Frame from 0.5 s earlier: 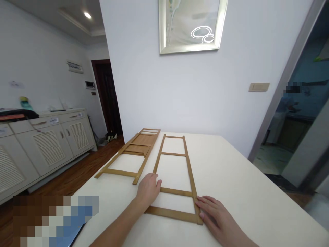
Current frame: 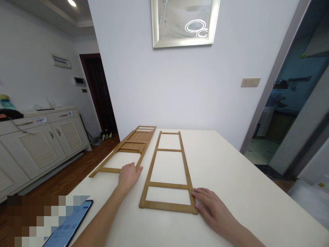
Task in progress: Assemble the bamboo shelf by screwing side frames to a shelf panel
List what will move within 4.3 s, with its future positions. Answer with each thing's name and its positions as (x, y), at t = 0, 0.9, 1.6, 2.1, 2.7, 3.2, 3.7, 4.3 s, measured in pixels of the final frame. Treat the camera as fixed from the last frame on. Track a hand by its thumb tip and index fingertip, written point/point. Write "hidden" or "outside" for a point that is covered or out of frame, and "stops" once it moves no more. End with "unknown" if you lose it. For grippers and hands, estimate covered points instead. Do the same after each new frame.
bamboo ladder-like side frame: (131, 148) (144, 151) (175, 149) (201, 158) (192, 156) (213, 157) (219, 172) (215, 167)
left hand: (140, 166)/(135, 167) (160, 176)/(156, 183) (176, 194)/(172, 200) (177, 210)/(172, 210) (198, 219)/(197, 216) (166, 175)/(169, 168) (152, 174)/(150, 167) (150, 175)/(150, 169)
right hand: (197, 204)/(191, 193) (198, 204)/(193, 193) (206, 187)/(204, 179) (215, 177)/(213, 175) (203, 189)/(202, 185) (241, 178)/(237, 173) (256, 186)/(250, 182) (246, 184)/(244, 184)

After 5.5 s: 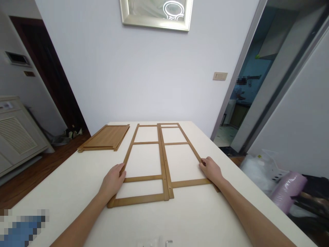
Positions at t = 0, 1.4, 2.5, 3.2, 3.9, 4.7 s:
bamboo ladder-like side frame: (180, 152) (180, 153) (184, 152) (178, 129) (178, 137) (173, 137)
left hand: (124, 170)/(124, 163) (124, 170)/(124, 164) (125, 168)/(125, 163) (143, 168)/(154, 164) (162, 184)/(166, 188) (114, 162)/(118, 159)
right hand: (201, 162)/(202, 165) (201, 163)/(202, 164) (204, 159)/(206, 164) (202, 144)/(201, 148) (177, 151)/(177, 158) (222, 142)/(219, 141)

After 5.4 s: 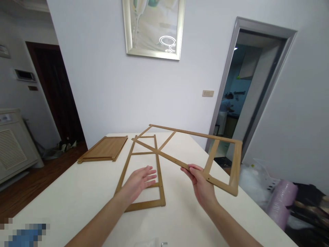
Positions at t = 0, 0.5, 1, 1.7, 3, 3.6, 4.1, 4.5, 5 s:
bamboo ladder-like side frame: (142, 167) (142, 167) (142, 167) (142, 167) (141, 167) (142, 161) (148, 157) (153, 157) (158, 157)
bamboo ladder-like side frame: (182, 154) (178, 159) (172, 163) (184, 161) (174, 163) (173, 157) (167, 157) (162, 157) (160, 157)
left hand: (150, 167)/(151, 169) (164, 162)/(162, 169) unknown
right hand: (191, 167)/(191, 167) (164, 188)/(162, 182) (207, 166)/(198, 170) (207, 171)/(210, 177) (195, 175)/(195, 174) (197, 165)/(194, 163) (185, 153)/(182, 156) (168, 150)/(166, 152) (163, 149)/(159, 158)

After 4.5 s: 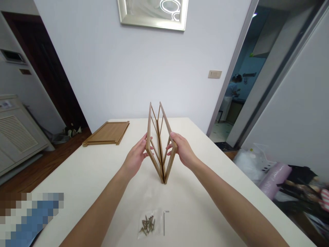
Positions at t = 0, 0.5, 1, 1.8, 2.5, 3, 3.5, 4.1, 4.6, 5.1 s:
bamboo ladder-like side frame: (155, 139) (161, 139) (162, 136) (166, 136) (147, 139) (147, 139) (143, 141) (141, 147) (142, 150) (142, 150)
bamboo ladder-like side frame: (164, 139) (163, 139) (166, 136) (170, 135) (150, 139) (150, 139) (157, 140) (174, 144) (175, 147) (175, 148)
left hand: (145, 139)/(149, 133) (162, 141)/(162, 133) (172, 149)/(169, 137) (182, 156)/(178, 142) (135, 146)/(142, 144) (133, 144)/(141, 145) (129, 146)/(131, 148) (120, 164)/(118, 165) (125, 167)/(118, 172) (123, 168)/(118, 172)
right hand: (170, 132)/(168, 135) (165, 131)/(161, 141) (179, 135)/(171, 141) (184, 141)/(181, 142) (134, 142)/(141, 142) (134, 143)/(140, 144) (153, 136)/(153, 139) (198, 152)/(196, 155) (199, 159)/(196, 162) (197, 162)/(198, 165)

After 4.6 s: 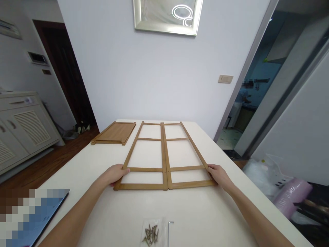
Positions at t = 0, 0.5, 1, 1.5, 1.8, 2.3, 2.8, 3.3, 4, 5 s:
bamboo shelf panel: (116, 132) (116, 132) (116, 132) (114, 131) (116, 132) (131, 126) (184, 145) (167, 149) (131, 143) (143, 165)
left hand: (130, 169)/(123, 173) (128, 170)/(123, 173) (123, 148)/(121, 147) (127, 142)/(125, 141) (124, 145)/(125, 144) (124, 141)/(128, 137) (166, 173)/(171, 164) (138, 158)/(138, 153) (115, 165)/(117, 158) (126, 175)/(128, 172)
right hand: (207, 168)/(204, 170) (205, 170)/(206, 174) (204, 166)/(206, 162) (204, 166)/(204, 163) (204, 166)/(205, 163) (205, 162)/(205, 159) (178, 156)/(177, 152) (183, 163)/(179, 155) (169, 163)/(168, 163) (164, 166)/(164, 167)

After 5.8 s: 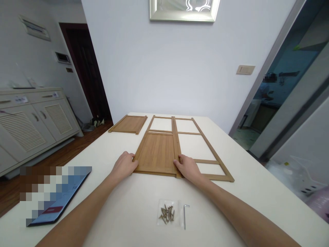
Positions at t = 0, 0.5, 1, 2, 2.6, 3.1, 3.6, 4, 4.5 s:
bamboo shelf panel: (157, 152) (156, 152) (157, 151) (159, 152) (159, 152) (159, 152) (159, 152) (159, 152) (164, 164)
bamboo shelf panel: (129, 123) (129, 123) (129, 123) (135, 119) (136, 118) (139, 120) (178, 132) (187, 152) (198, 134)
left hand: (135, 161)/(137, 160) (134, 161)/(136, 157) (134, 160)/(135, 158) (142, 131)/(137, 132) (139, 126)/(134, 126) (144, 123)/(140, 124) (170, 140)/(166, 142) (187, 165)/(184, 167) (149, 152)/(140, 156)
right hand: (175, 160)/(178, 160) (174, 159)/(177, 160) (175, 158)/(177, 158) (181, 157)/(180, 159) (181, 157)/(180, 158) (183, 155)/(181, 156) (184, 145)/(181, 149) (179, 151)/(185, 155) (210, 147)/(208, 145)

